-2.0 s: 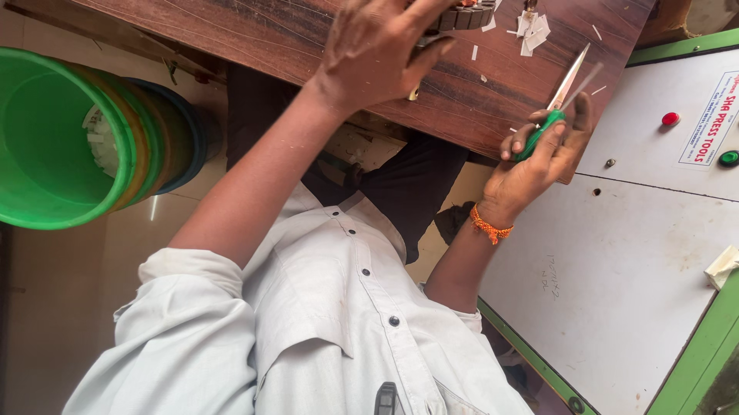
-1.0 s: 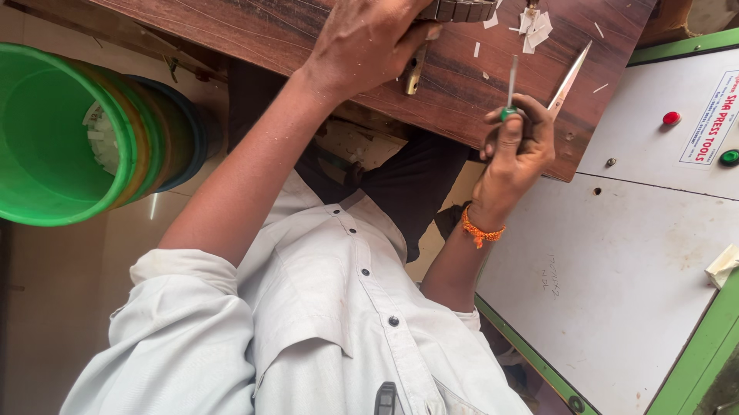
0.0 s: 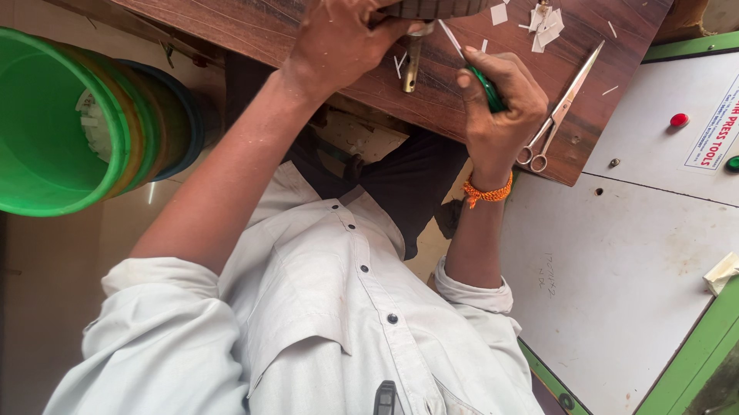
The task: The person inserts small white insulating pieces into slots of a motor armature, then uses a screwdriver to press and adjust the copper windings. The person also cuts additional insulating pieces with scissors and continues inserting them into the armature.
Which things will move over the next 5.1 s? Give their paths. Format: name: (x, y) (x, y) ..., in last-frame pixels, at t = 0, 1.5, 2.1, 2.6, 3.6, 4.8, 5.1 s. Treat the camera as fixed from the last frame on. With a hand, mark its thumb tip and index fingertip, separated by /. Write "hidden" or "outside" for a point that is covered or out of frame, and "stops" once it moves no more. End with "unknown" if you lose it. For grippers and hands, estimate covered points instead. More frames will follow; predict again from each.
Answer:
motor armature with copper windings: (432, 7) (442, 13) (443, 21) (446, 20) (437, 20) (444, 22) (446, 22)
green-handled screwdriver: (476, 74) (467, 86) (479, 108) (467, 100) (526, 71) (484, 123) (515, 95)
left hand: (417, 27)/(410, 16) (431, 23)/outside (434, 34)/(463, 4) (436, 40)/(455, 0) (432, 41)/(470, 9) unknown
right hand: (459, 66)/(469, 52) (453, 76)/(464, 68) (470, 102)/(481, 88) (454, 89)/(465, 77) (514, 72)/(517, 47) (494, 116)/(484, 110) (506, 108)/(530, 78)

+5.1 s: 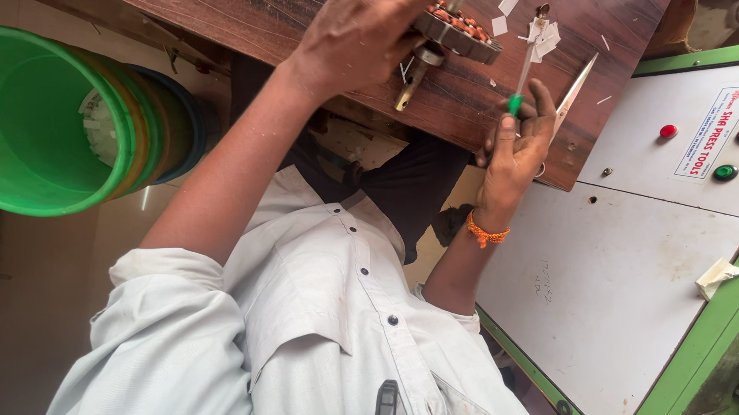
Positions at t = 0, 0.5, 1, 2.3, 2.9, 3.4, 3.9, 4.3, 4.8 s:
motor armature with copper windings: (450, 32) (460, 17) (469, 18) (467, 20) (467, 21) (458, 13) (465, 11) (471, 10) (479, 26)
green-handled screwdriver: (515, 103) (553, 137) (524, 74) (539, 90) (511, 81) (450, 84) (565, 14) hidden hidden
left hand: (420, 34)/(434, 4) (417, 6)/outside (448, 30)/outside (461, 35)/outside (455, 34)/outside (433, 28)/outside unknown
right hand: (506, 115)/(529, 87) (537, 155)/(560, 123) (511, 75)/(565, 52) (526, 87)/(547, 75) (496, 70)/(509, 63) (444, 64)/(460, 47) outside (502, 28)/outside (466, 37)/(478, 8)

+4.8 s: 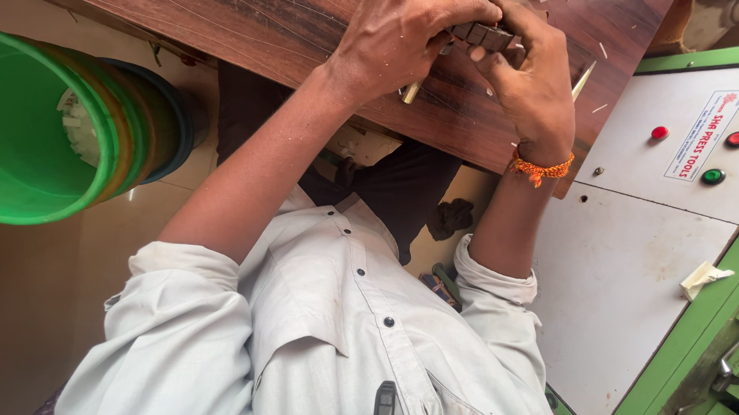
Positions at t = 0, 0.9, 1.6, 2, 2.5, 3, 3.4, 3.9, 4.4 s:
motor armature with copper windings: (476, 35) (465, 24) (473, 27) (471, 23) (471, 18) outside outside stops
black smartphone: hidden hidden hidden hidden hidden (385, 408) (323, 175) (128, 79) hidden
left hand: (451, 22)/(486, 7) (446, 20)/(475, 7) (444, 27)/(481, 4) (442, 22)/(475, 0) (443, 12)/outside (443, 36)/outside (227, 102)/(337, 57) (28, 59)/(88, 41) outside
right hand: (462, 46)/(475, 15) (445, 64)/(501, 28) (472, 89)/(471, 37) (479, 80)/(466, 31) (512, 107)/(511, 89) (399, 405)/(360, 404) (401, 168)/(378, 158) (439, 126)/(429, 112) (512, 121)/(512, 106)

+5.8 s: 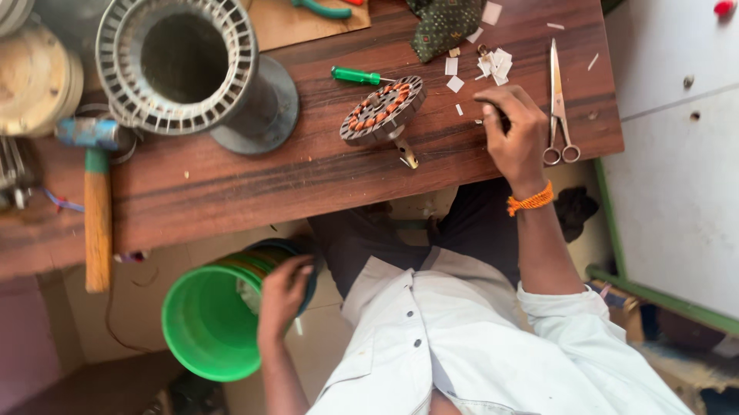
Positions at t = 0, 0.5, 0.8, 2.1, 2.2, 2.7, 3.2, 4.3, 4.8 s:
steel scissors: (558, 110) (558, 110) (558, 110) (558, 110) (558, 110) (558, 110) (558, 110) (557, 104) (562, 125)
small white insulating paper piece: (492, 13) (492, 13) (492, 13) (511, 24) (518, 24) (442, 202) (430, 212) (442, 222) (422, 211)
left hand: (307, 266)/(307, 255) (374, 228)/(377, 218) (371, 238)/(373, 229) (388, 234)/(388, 226) (405, 234)/(406, 225) (441, 199)/(439, 186) (434, 208)/(429, 198) (446, 215)/(444, 220) (426, 208)/(429, 204)
right hand: (488, 102)/(480, 93) (525, 40)/(516, 25) (482, 26)/outside (525, 9)/(518, 5) (527, 8)/outside (447, 179)/(439, 171) (442, 213)/(431, 204) (540, 141)/(559, 134) (562, 170)/(581, 143)

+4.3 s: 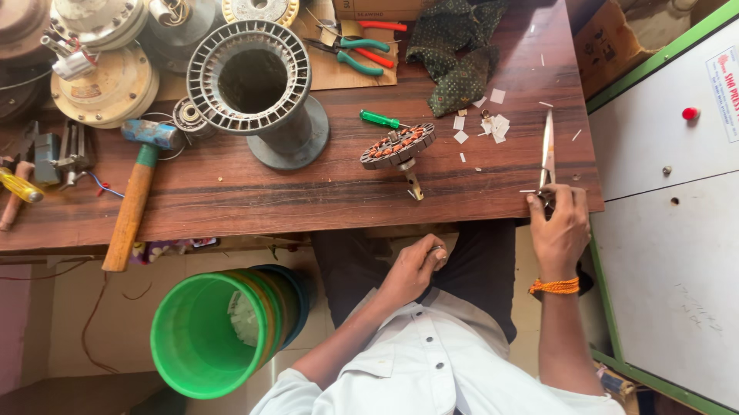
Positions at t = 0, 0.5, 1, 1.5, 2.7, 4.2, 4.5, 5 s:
steel scissors: (547, 167) (551, 185) (579, 219) (474, 235) (518, 205) (441, 244) stops
small white insulating paper piece: (439, 251) (423, 239) (452, 228) (460, 203) (454, 243) (430, 214) (427, 214) (422, 213)
left hand: (444, 251)/(440, 256) (426, 242)/(429, 239) (451, 229)/(456, 217) (457, 197)/(458, 196) (453, 244)/(449, 224) (426, 208)/(428, 204) (423, 208)/(424, 207) (421, 204)/(421, 207)
right hand: (532, 199)/(550, 194) (552, 227)/(569, 205) (523, 249)/(528, 231) (469, 309)/(447, 273) (469, 243)/(472, 221) (449, 318)/(425, 283) (452, 317)/(429, 279) (451, 309)/(440, 293)

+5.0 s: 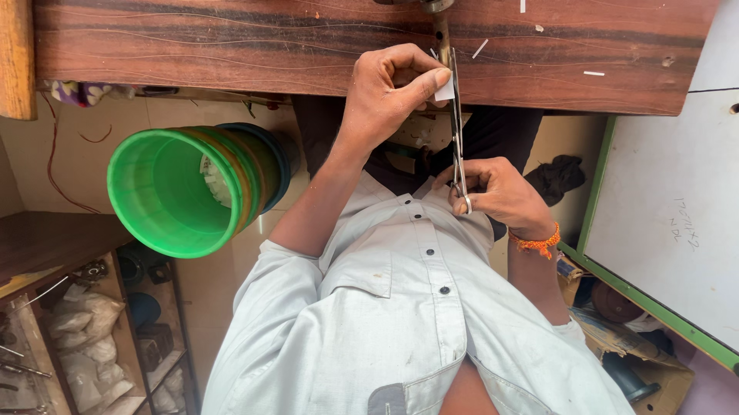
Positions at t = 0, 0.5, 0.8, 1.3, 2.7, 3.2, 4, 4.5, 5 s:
steel scissors: (457, 133) (568, 97) (452, 135) (447, 135) (523, 115) (666, 32) (652, 35) stops
small white insulating paper piece: (443, 86) (435, 69) (442, 80) (444, 79) (432, 77) (410, 110) (450, 137) (446, 123) (451, 102)
left hand: (444, 74)/(443, 77) (428, 67)/(453, 56) (430, 72)/(437, 73) (432, 71)/(438, 76) (419, 74)/(432, 71) (401, 108)/(403, 106) (442, 134)/(445, 133) (441, 120)/(442, 120) (444, 119)/(442, 102)
right hand: (449, 207)/(440, 187) (492, 181)/(478, 135) (439, 214)/(426, 169) (432, 216)/(425, 177) (497, 190)/(489, 166) (655, 73)/(668, 50) (452, 137)/(454, 132) (452, 127)/(455, 114) (457, 102)/(450, 98)

